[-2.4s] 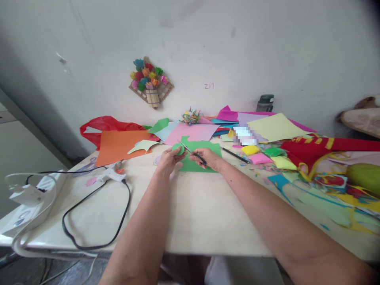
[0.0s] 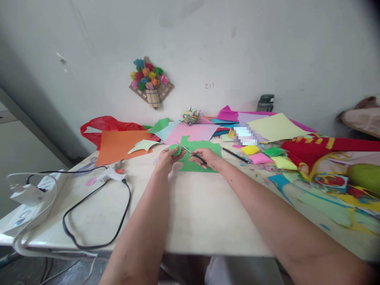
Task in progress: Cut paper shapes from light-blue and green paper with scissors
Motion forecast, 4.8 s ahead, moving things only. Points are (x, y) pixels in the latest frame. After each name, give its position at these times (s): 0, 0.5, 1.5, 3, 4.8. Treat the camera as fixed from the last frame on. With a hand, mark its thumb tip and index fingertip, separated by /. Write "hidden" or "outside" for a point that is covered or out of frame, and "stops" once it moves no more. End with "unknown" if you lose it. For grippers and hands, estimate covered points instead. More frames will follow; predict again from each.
black-handled scissors: (194, 154) (196, 153) (205, 146) (211, 151) (227, 155)
green paper circle: (175, 150) (176, 148) (179, 147) (183, 154) (186, 155)
right hand: (189, 161)/(191, 157) (192, 158)/(193, 156) (200, 150)/(201, 149) (209, 159)/(214, 156) (188, 162)/(188, 165)

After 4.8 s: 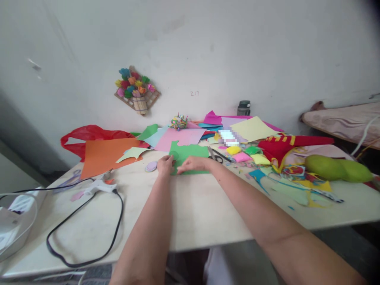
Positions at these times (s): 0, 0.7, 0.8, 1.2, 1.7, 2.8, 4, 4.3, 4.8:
large green paper sheet: (189, 157) (189, 157) (189, 157) (188, 157) (188, 154) (186, 150) (186, 153) stops
green paper circle: (177, 160) (182, 159) (182, 160) (183, 160) (183, 156) (181, 159) (181, 162) stops
small green paper scrap: (179, 170) (187, 198) stops
left hand: (175, 155)/(174, 159) (178, 155)/(176, 160) (175, 157)/(172, 162) (181, 167)/(173, 167) (179, 157)/(175, 161) (174, 158)/(176, 155) unknown
right hand: (179, 166)/(179, 169) (185, 156)/(188, 157) (185, 156)/(187, 158) (186, 155)/(187, 158) (187, 153)/(188, 156) (184, 156)/(185, 160) (184, 159)/(185, 161) stops

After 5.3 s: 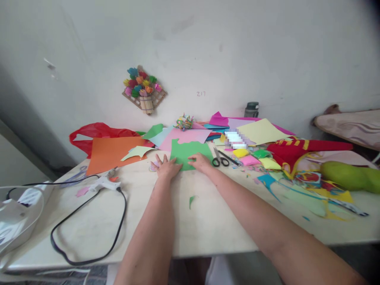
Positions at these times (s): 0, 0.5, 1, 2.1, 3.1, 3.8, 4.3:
left hand: (182, 164)/(175, 159) (175, 160)/(172, 157) (182, 163)/(172, 159) (181, 163)/(171, 157) (148, 158)/(143, 152) (153, 155)/(152, 152) (160, 158)/(160, 151)
right hand: (188, 163)/(188, 160) (186, 169)/(187, 163) (186, 169)/(187, 162) (186, 168)/(182, 166) (186, 168)/(182, 166) (188, 162)/(184, 159) (212, 150)/(211, 149)

